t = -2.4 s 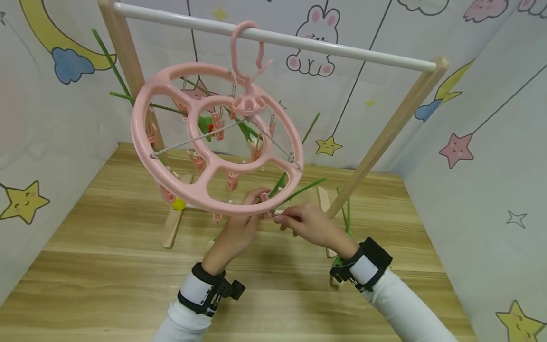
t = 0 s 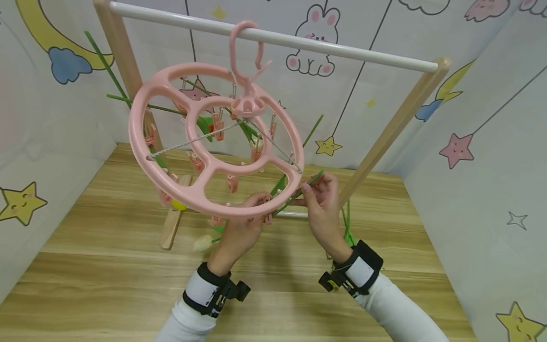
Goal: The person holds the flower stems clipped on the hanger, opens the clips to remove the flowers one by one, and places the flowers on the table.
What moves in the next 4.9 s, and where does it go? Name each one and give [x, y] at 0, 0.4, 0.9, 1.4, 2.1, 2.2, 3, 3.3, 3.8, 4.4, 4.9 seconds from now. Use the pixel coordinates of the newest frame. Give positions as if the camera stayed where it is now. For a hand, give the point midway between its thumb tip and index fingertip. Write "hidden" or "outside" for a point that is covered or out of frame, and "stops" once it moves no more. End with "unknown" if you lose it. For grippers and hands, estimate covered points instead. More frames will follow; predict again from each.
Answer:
white tulip: [265, 213] [273, 215] [278, 217] [294, 214] [326, 210] [329, 208] [367, 200] [376, 197] [396, 191] [397, 184] [393, 192]
right hand: [302, 181] [299, 182] [308, 177] [325, 169] [350, 158] [355, 156] [396, 143] [407, 138] [424, 132] [408, 124] [394, 135]

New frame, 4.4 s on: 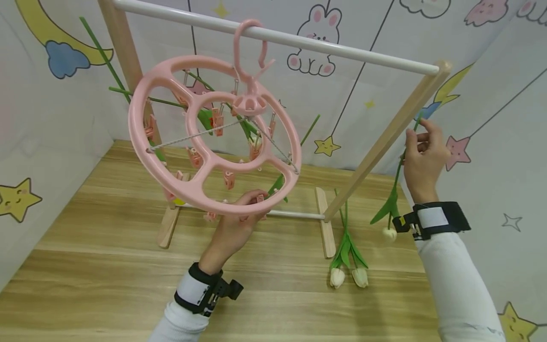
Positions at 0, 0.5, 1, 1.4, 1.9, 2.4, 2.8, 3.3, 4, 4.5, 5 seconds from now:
pink round clip hanger: [216, 135] [215, 134] [215, 135] [215, 135] [215, 136] [215, 135] [215, 135] [216, 135] [216, 138] [219, 142] [222, 144]
white tulip: [396, 185] [393, 194] [384, 218] [377, 235] [368, 242] [366, 243] [363, 241] [360, 241] [359, 243] [363, 254] [363, 254]
left hand: [264, 200] [266, 200] [265, 200] [267, 201] [265, 201] [265, 201] [264, 201] [264, 201] [267, 206] [270, 210] [272, 211]
right hand: [408, 125] [393, 136] [372, 159] [361, 172] [352, 183] [349, 186] [343, 188] [334, 200] [335, 204] [340, 207] [322, 227]

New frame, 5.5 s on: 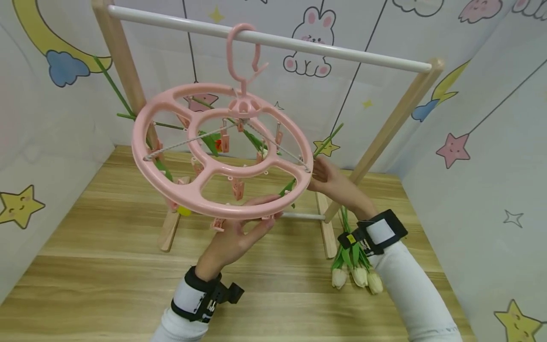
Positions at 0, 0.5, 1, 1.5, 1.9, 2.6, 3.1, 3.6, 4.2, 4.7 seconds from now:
pink round clip hanger: [223, 149] [230, 150] [223, 151] [216, 153] [209, 152] [205, 150] [202, 147] stops
white tulip: [297, 176] [297, 176] [297, 176] [297, 176] [297, 176] [297, 176] [297, 176] [273, 206] stops
left hand: [272, 209] [278, 214] [283, 221] [281, 220] [278, 209] [271, 198] [269, 202] stops
right hand: [297, 170] [293, 174] [294, 187] [284, 201] [277, 207] [271, 209] [282, 202] [303, 179] [305, 174] [307, 172]

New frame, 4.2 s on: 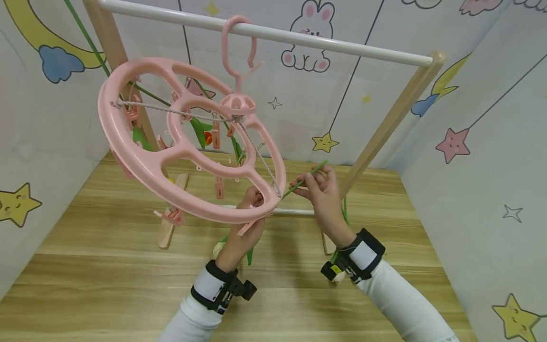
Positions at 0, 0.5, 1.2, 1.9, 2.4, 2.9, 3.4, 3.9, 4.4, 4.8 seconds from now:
white tulip: [271, 205] [272, 205] [271, 204] [272, 206] [273, 206] [287, 213] [327, 194] [354, 191] [376, 190] [399, 182]
right hand: [303, 171] [306, 168] [298, 172] [294, 178] [293, 180] [312, 170] [349, 149] [380, 141] [403, 134] [428, 125]

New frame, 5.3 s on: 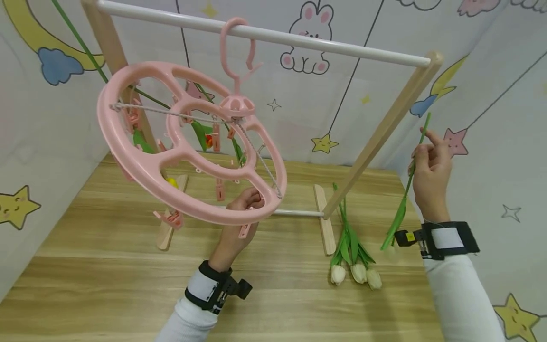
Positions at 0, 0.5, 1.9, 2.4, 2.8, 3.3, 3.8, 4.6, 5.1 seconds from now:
white tulip: [407, 192] [405, 200] [371, 224] [368, 229] [366, 231] [363, 235] [361, 239] stops
right hand: [413, 136] [394, 146] [356, 178] [350, 184] [346, 186] [342, 193] [339, 201] [339, 205] [341, 206]

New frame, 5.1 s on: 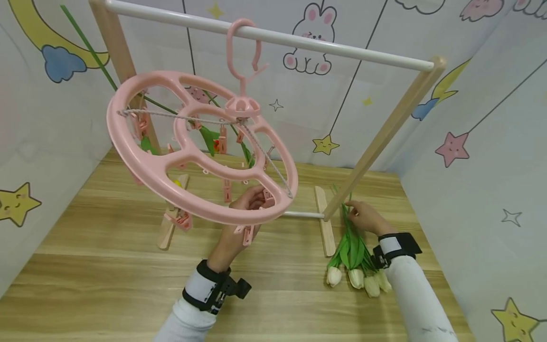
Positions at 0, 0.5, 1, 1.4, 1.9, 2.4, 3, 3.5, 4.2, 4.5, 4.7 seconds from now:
pink round clip hanger: [203, 147] [207, 149] [207, 149] [208, 150] [217, 152] [233, 148] [240, 148] [241, 148] [250, 142] [249, 136] [246, 134]
left hand: [268, 193] [272, 198] [275, 196] [273, 197] [267, 196] [238, 221] [173, 199] [163, 169] [208, 182] [223, 185] [237, 197]
right hand: [341, 208] [345, 217] [308, 207] [297, 163] [296, 169] [311, 160] [321, 148] [326, 145] [323, 155] [320, 159] [318, 160]

